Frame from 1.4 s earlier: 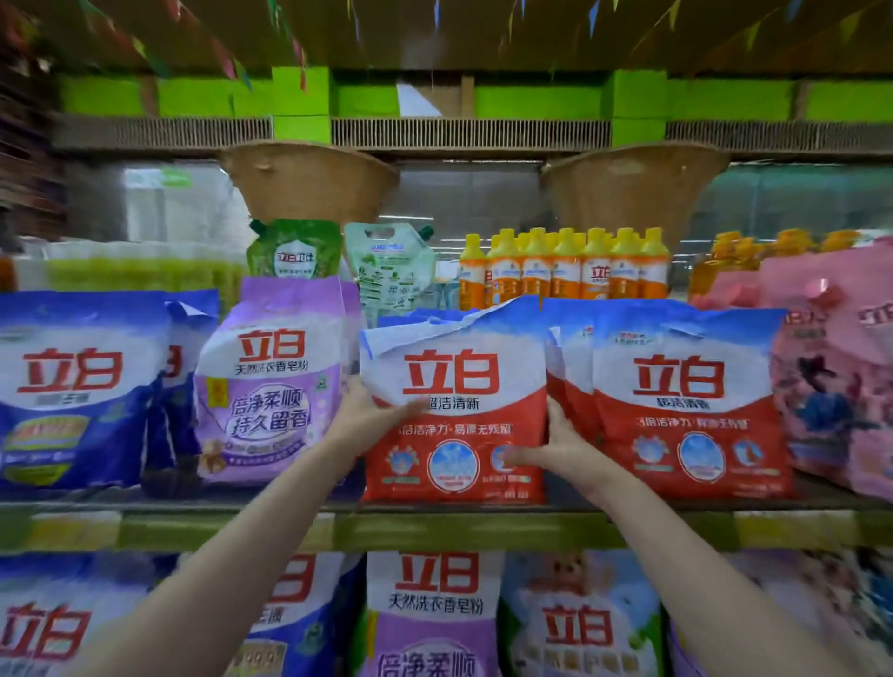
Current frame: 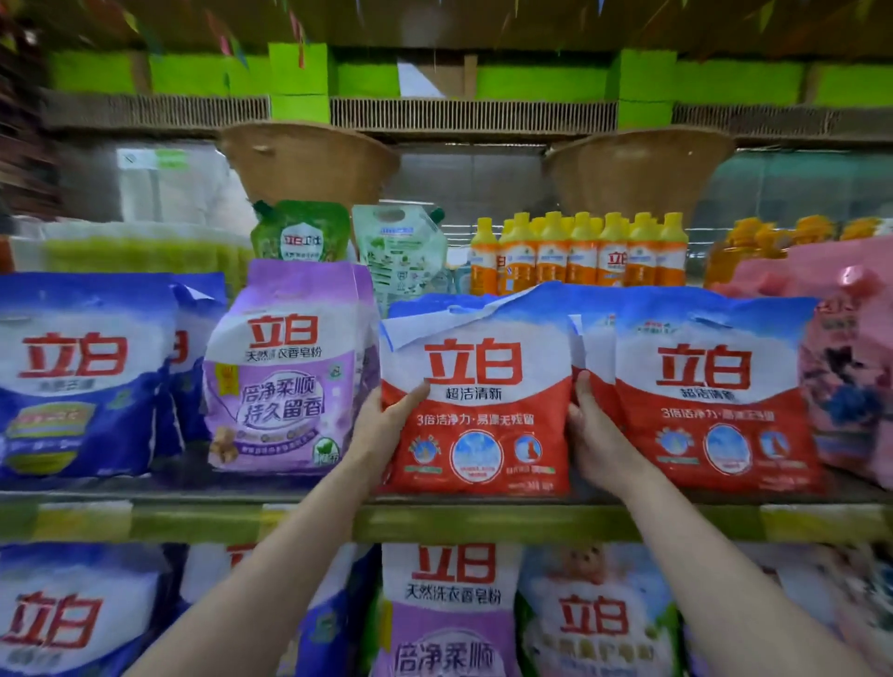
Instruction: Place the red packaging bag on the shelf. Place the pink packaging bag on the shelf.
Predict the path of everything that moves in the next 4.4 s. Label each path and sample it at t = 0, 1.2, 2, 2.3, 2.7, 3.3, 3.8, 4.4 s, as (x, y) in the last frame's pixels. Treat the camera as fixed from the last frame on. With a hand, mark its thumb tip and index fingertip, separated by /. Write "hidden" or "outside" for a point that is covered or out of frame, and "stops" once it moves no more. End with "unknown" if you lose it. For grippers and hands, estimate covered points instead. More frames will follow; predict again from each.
red and blue detergent bag: (714, 391) (687, 390) (659, 387) (668, 385) (657, 387) stops
pink spouted soap powder bag: (876, 349) (876, 349) (876, 349) (876, 349) (876, 349) (852, 360) (853, 358) (823, 355)
left hand: (433, 389)/(418, 388) (646, 405)/(599, 410) (630, 459)/(598, 414) (676, 465)/(656, 405) (846, 450)/(815, 438) outside/(872, 443) outside outside
right hand: (572, 371)/(522, 385) (735, 460)/(730, 422) (731, 470)/(733, 419) (770, 476)/(767, 438) outside outside outside outside

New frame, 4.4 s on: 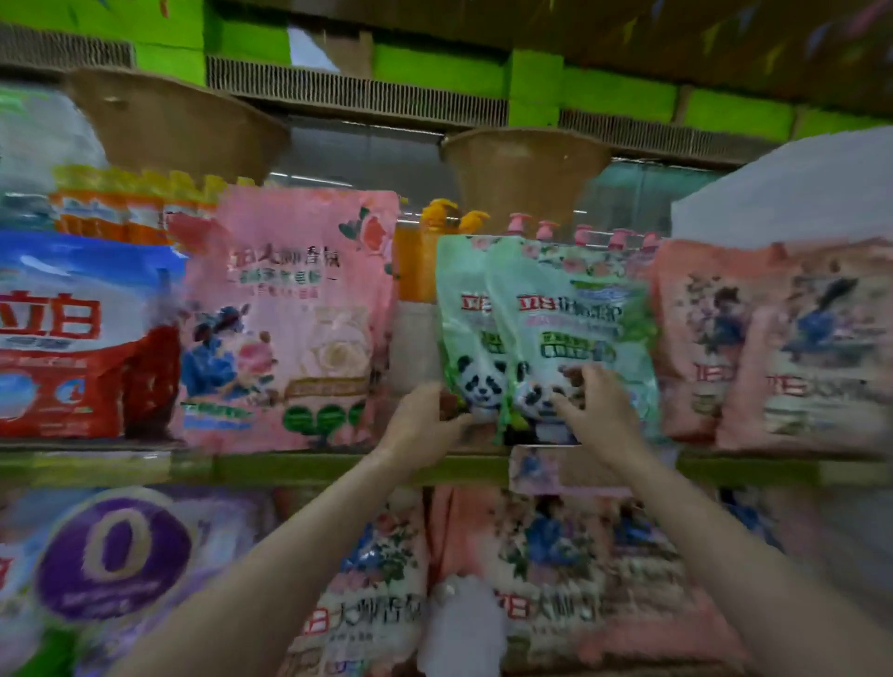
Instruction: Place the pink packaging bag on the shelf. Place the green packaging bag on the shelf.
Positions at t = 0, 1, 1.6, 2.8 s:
green panda detergent bag: (575, 342) (512, 340) (490, 341) (490, 341)
peach-pink floral detergent bag: (820, 352) (820, 352) (820, 352) (760, 343)
left hand: (473, 412)/(453, 405) (490, 423)/(448, 389) (704, 409)/(677, 392) (725, 425)/(705, 407)
right hand: (547, 390)/(563, 377) (564, 431)/(566, 394) (803, 407)/(805, 413) (821, 427)/(815, 403)

